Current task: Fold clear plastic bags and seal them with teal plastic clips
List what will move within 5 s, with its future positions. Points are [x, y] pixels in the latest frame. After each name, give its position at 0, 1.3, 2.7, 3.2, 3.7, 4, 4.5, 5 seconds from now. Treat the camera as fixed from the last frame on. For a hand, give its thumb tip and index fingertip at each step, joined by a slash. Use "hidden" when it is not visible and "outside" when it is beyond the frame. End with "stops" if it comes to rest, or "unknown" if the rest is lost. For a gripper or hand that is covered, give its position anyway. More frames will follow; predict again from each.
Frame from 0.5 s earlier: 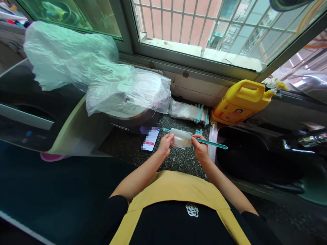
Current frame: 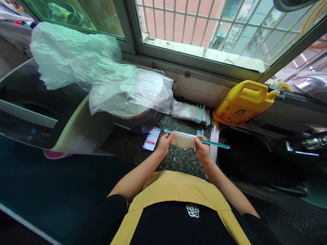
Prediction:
small folded clear plastic bag: [183, 140] [181, 143] [179, 146] [180, 140] [180, 138] stops
teal plastic sealing clip: [198, 140] [194, 141] [183, 139] [199, 137] [193, 132] [192, 131] stops
right hand: [194, 137]/[197, 138] [194, 144]/[195, 140] [189, 144]/[190, 138] [203, 140]/[204, 137] [189, 138]/[190, 142] [192, 139]/[192, 140] [198, 137]/[197, 136] [202, 136]/[199, 133]

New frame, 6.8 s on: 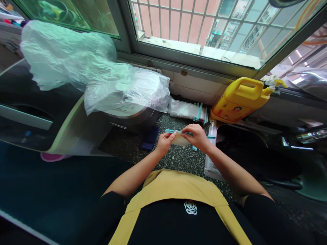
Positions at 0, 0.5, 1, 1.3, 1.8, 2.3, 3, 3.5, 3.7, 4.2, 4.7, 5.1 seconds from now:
teal plastic sealing clip: [190, 134] [189, 137] [183, 132] [182, 131] [181, 133] [182, 135] [184, 137] [188, 137] [187, 137] [195, 139] [195, 139] [183, 134]
left hand: [179, 133]/[178, 135] [176, 133]/[176, 136] [165, 134]/[164, 132] [169, 130]/[170, 129] [175, 128]/[171, 135] [177, 131]/[172, 136] [179, 134]/[176, 135] [176, 130]/[172, 132] [175, 129]/[170, 132] [170, 126]/[166, 128] [174, 128]/[169, 130] [176, 131]/[172, 132]
right hand: [181, 134]/[181, 135] [181, 134]/[181, 136] [181, 132]/[180, 134] [182, 132]/[180, 134] [182, 133]/[181, 134] [181, 135]/[181, 137] [181, 136]/[182, 137] [187, 140]/[187, 141] [189, 137]/[189, 138] [201, 145]/[201, 140] [201, 143]/[201, 139] [188, 139]/[187, 135]

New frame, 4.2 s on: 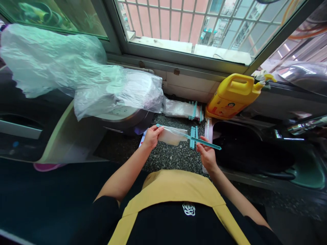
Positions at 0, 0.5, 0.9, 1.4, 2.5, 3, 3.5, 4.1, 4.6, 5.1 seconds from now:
small folded clear plastic bag: [172, 135] [175, 138] [174, 141] [175, 141] [174, 141] [173, 151] [173, 151] [177, 145] [181, 135] [187, 112]
teal plastic sealing clip: [191, 137] [190, 138] [179, 134] [178, 135] [176, 136] [176, 143] [176, 144] [180, 136] [186, 128] [193, 112]
left hand: [165, 127]/[161, 129] [168, 128]/[164, 130] [171, 131]/[168, 132] [174, 134]/[170, 133] [173, 132]/[169, 134] [177, 138]/[173, 141] [177, 138]/[171, 141] [177, 140]/[174, 138] [177, 131]/[175, 132] [183, 111]/[183, 112]
right hand: [197, 143]/[197, 139] [197, 142]/[196, 138] [183, 139]/[182, 135] [182, 139]/[183, 141] [180, 141]/[181, 143] [174, 147]/[175, 148] [174, 147]/[174, 147] [180, 140]/[179, 140] [186, 130]/[185, 131] [190, 112]/[192, 112]

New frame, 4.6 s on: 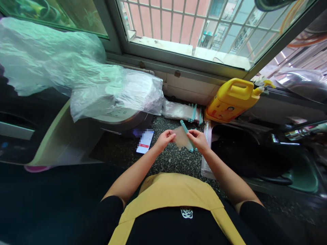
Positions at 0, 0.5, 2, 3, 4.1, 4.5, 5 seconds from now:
small folded clear plastic bag: [181, 138] [186, 116] [179, 111] stops
teal plastic sealing clip: [186, 131] [193, 114] hidden [191, 113] stops
large clear plastic bag: [141, 92] [141, 92] [141, 92] [125, 94] [165, 93] [200, 107] [217, 130]
left hand: [177, 134]/[174, 135] [183, 113]/[183, 114] [180, 105]/[179, 105] [117, 106]/[120, 109] [92, 91]/[95, 91] [138, 81]/[137, 81] [175, 93]/[172, 96]
right hand: [186, 133]/[185, 134] [190, 114]/[191, 115] [180, 104]/[178, 104] [136, 105]/[137, 107] [222, 96]/[218, 95] [260, 122]/[264, 124] [278, 125]/[281, 128]

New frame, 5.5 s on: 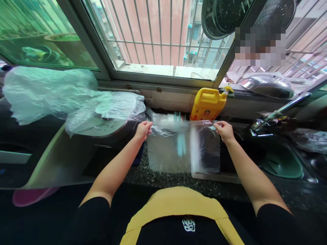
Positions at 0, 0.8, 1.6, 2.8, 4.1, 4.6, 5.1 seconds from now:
large clear plastic bag: [184, 145] [177, 155] [182, 149] [173, 147] [171, 151] [156, 151] [159, 138]
left hand: [153, 123]/[150, 124] [152, 141]/[152, 143] [160, 129]/[156, 132] [172, 136]/[172, 138] [163, 145]/[164, 141] [147, 141]/[150, 138] [136, 132]/[137, 123]
right hand: [213, 123]/[216, 125] [193, 135]/[196, 137] [199, 130]/[204, 134] [174, 144]/[172, 139] [174, 129]/[175, 127] [163, 125]/[161, 122] [174, 121]/[177, 122]

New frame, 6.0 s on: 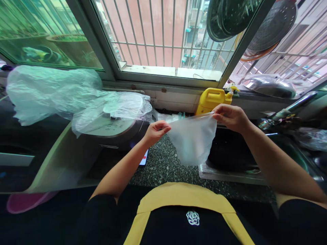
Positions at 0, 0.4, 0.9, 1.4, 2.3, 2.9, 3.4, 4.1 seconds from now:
large clear plastic bag: [192, 138] [184, 137] [176, 134] [171, 135] [176, 143] [173, 140] [176, 142] [187, 135]
left hand: [173, 128]/[169, 131] [168, 122]/[167, 127] [163, 120]/[161, 125] [154, 118]/[152, 121] [182, 119]/[180, 120] [173, 115]/[171, 116] [185, 122]/[181, 125] [158, 129]/[160, 120]
right hand: [212, 116]/[214, 117] [210, 123]/[215, 123] [202, 123]/[204, 123] [193, 123]/[194, 124] [187, 126]/[185, 124] [190, 144]/[192, 143] [189, 131]/[188, 126] [206, 122]/[207, 123]

